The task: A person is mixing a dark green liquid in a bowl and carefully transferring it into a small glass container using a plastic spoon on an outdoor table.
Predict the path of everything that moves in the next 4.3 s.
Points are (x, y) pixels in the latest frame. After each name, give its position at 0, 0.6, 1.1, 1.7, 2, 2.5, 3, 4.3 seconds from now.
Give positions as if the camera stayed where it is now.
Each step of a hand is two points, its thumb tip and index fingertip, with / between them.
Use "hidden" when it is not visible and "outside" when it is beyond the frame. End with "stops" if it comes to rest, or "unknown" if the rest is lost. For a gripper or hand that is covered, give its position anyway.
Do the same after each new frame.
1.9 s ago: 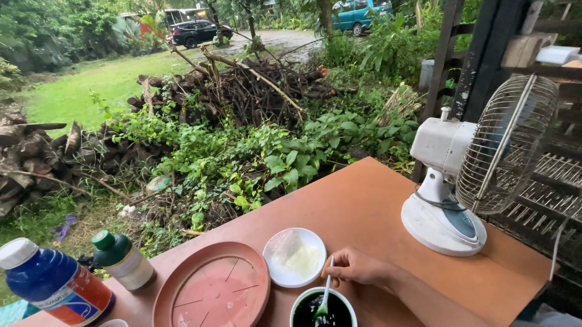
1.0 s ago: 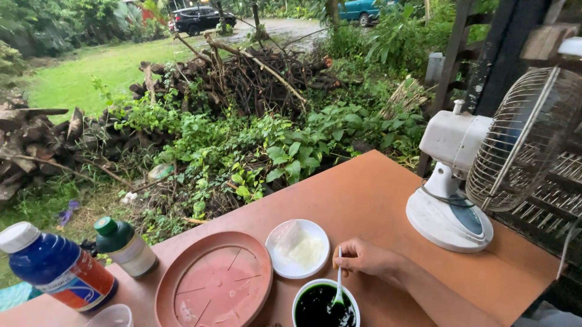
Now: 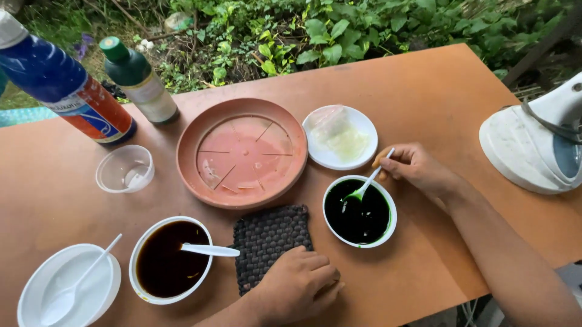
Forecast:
white plastic spoon with green stain: (372, 177) (374, 181) (368, 180) (375, 179) (368, 188) (368, 192) (369, 192) (370, 180)
right hand: (379, 162)/(375, 167) (382, 161)/(379, 168) (376, 163)/(372, 171) (380, 164)/(379, 172) (373, 173)/(370, 180) (372, 177)/(369, 184) (371, 175)/(368, 183) (376, 164)/(375, 173)

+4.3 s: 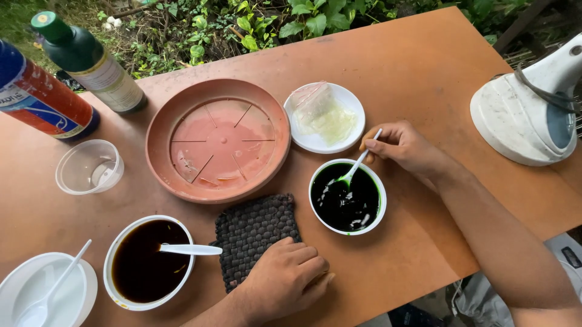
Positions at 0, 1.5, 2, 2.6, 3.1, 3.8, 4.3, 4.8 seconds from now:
white plastic spoon with green stain: (358, 162) (353, 174) (360, 172) (355, 171) (355, 170) (373, 162) (371, 160) (367, 160)
right hand: (364, 144)/(364, 154) (358, 154)/(356, 162) (362, 153)/(361, 160) (364, 153)/(360, 157) (363, 152)/(360, 160) (373, 143)/(378, 154) stops

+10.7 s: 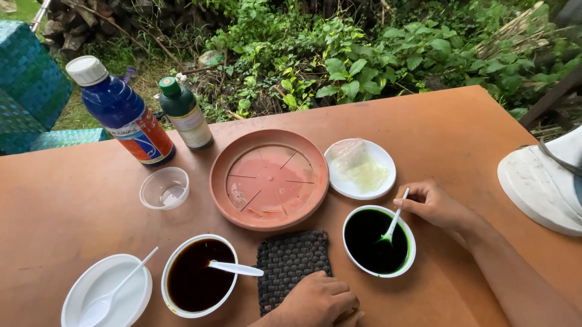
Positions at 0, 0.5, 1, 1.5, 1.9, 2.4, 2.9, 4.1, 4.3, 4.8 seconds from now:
left hand: (362, 307)/(345, 310) (362, 307)/(345, 309) (361, 308)/(344, 309) (361, 307)/(346, 310) (361, 307)/(344, 311) (360, 306)/(345, 310) (361, 307)/(345, 310) (344, 302)/(350, 307) (342, 300)/(355, 303) (353, 297)/(351, 304)

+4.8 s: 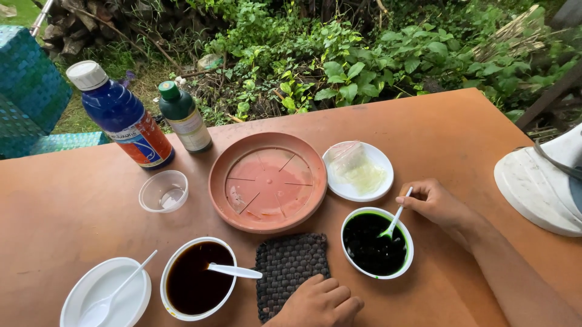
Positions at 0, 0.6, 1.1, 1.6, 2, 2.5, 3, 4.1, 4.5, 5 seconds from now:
white plastic spoon with green stain: (397, 214) (390, 215) (388, 215) (385, 215) (389, 219) (393, 218) (391, 222) (399, 254) hidden hidden
small clear zip bag: (348, 161) (348, 161) (348, 161) (348, 161) (349, 159) (347, 159) (355, 161) (322, 292) (328, 220) (334, 225)
left hand: (352, 299)/(350, 305) (339, 295)/(341, 294) (351, 301)/(351, 288) (347, 172)/(344, 171) (346, 164)/(337, 151) (339, 151)/(339, 151) (350, 143)/(344, 141) (350, 280)/(337, 266) (360, 261)/(337, 196) (361, 242)/(334, 205)
right hand: (395, 198)/(409, 210) (391, 199)/(402, 211) (391, 199)/(396, 212) (390, 203)/(392, 208) (394, 208)/(394, 212) (398, 206)/(397, 211) (391, 208)/(393, 213) (355, 271)/(364, 282) (359, 233)/(371, 244) (343, 214)/(373, 234)

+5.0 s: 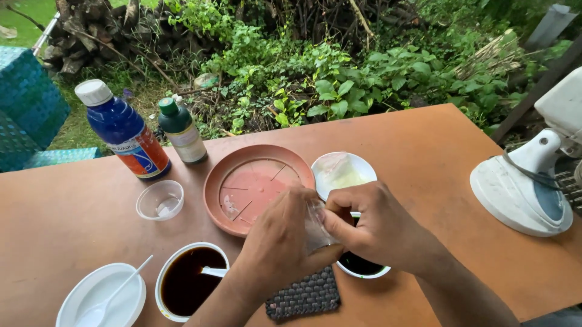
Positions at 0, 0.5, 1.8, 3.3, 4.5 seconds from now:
small clear zip bag: (317, 227) (330, 233) (328, 230) (326, 237) (330, 233)
left hand: (340, 240)/(315, 207) (340, 236)/(325, 216) (353, 239)/(332, 199) (354, 248)/(330, 210) (354, 248)/(334, 211)
right hand: (323, 214)/(350, 232) (331, 225)/(347, 226) (320, 219)/(316, 191) (340, 218)/(316, 183) (333, 231)/(307, 174)

